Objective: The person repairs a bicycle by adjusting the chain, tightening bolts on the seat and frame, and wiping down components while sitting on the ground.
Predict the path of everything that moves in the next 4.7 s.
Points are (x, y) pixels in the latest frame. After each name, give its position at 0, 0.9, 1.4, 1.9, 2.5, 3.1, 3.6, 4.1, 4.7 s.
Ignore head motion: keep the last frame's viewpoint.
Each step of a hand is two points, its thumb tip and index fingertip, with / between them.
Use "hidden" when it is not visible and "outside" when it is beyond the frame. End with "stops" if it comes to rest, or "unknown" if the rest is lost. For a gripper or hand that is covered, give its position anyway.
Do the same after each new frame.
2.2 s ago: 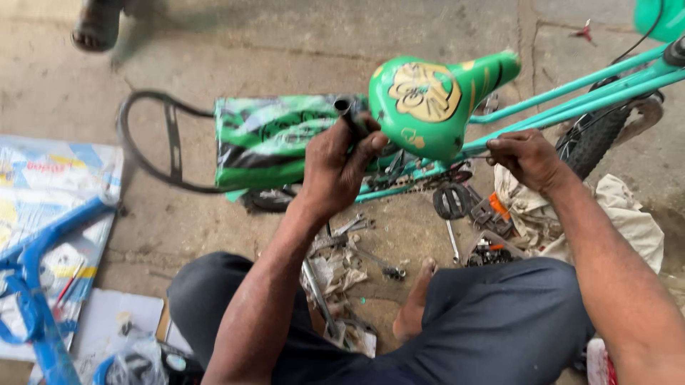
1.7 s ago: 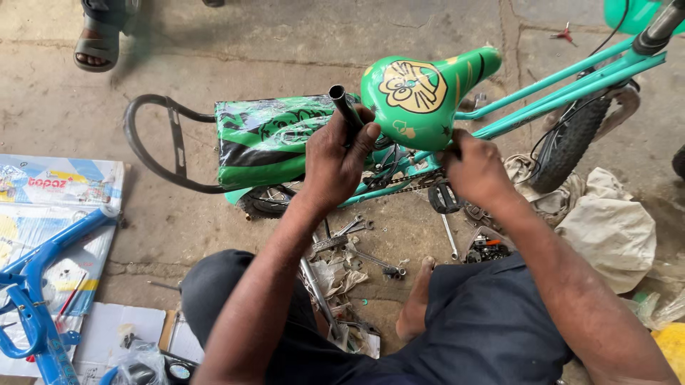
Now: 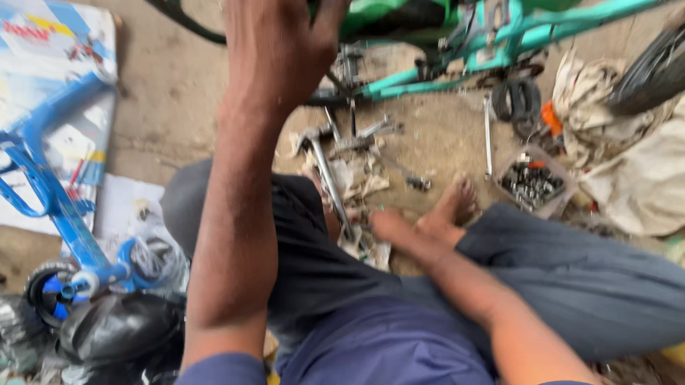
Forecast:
teal children's bicycle with green saddle: hidden (509, 12) (499, 47) (490, 41) (489, 39) (490, 41) (497, 38) (480, 36) (471, 39)
metal pliers: hidden (372, 201) (622, 89) (469, 130) (532, 34) (532, 15) (514, 40) (625, 152) (452, 171)
right hand: (379, 227)/(378, 224) (388, 212)/(390, 207) (610, 116)/(590, 110) (431, 150)/(422, 149) (490, 99)/(524, 57) (496, 72)/(530, 30) (498, 99)/(513, 89) (614, 177)/(625, 161) (427, 204)/(426, 204)

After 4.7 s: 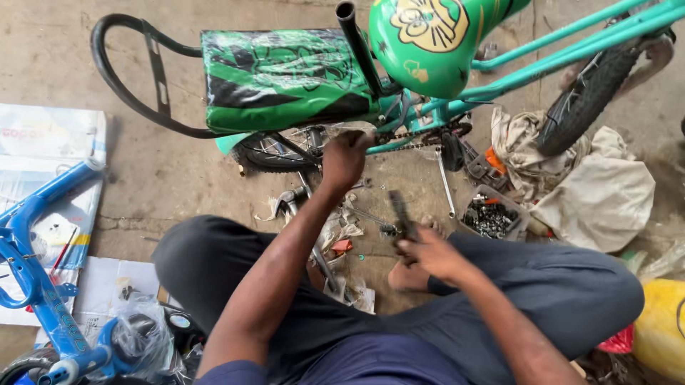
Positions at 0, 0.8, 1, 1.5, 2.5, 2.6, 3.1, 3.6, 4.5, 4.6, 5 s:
metal pliers: (402, 219) (389, 241) (391, 236) (358, 157) (363, 179) (358, 191) (363, 214) stops
left hand: (371, 139)/(369, 142) (356, 146)/(362, 151) (360, 145)/(361, 148) (349, 142)/(349, 140) (342, 170)/(336, 174) (337, 173)/(333, 178) (284, 170)/(272, 177) (342, 84)/(326, 60) (346, 85)/(327, 76) (357, 89)/(335, 67) (367, 40)/(383, 50)
right hand: (401, 248)/(401, 248) (397, 265)/(396, 244) (390, 251)/(393, 245) (348, 178)/(347, 173) (353, 186)/(353, 191) (350, 199)/(352, 203) (493, 167)/(490, 170) (476, 113)/(469, 118) (524, 153)/(508, 140) (600, 95)/(599, 84) (627, 51)/(619, 49)

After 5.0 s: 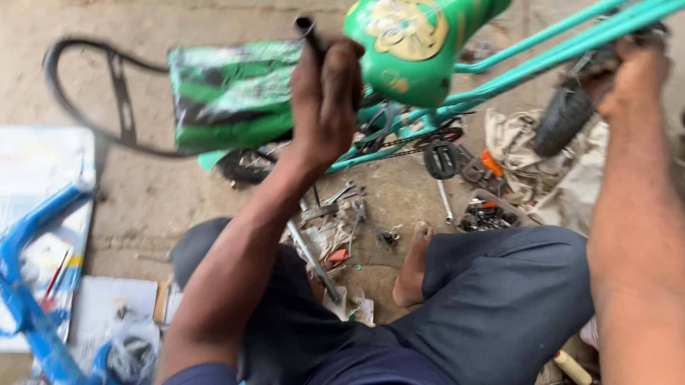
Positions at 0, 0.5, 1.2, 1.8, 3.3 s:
teal children's bicycle with green saddle: (407, 112) (373, 113) (368, 118) (361, 122) (360, 126)
left hand: (334, 44)/(356, 53) (284, 0)/(298, 22) (260, 18)/(273, 25) (273, 26)/(280, 26) (273, 16)/(274, 28)
right hand: (627, 32)/(617, 31) (623, 76)/(614, 84) (647, 70)/(653, 79) (573, 118)/(576, 126) (483, 117)/(485, 108)

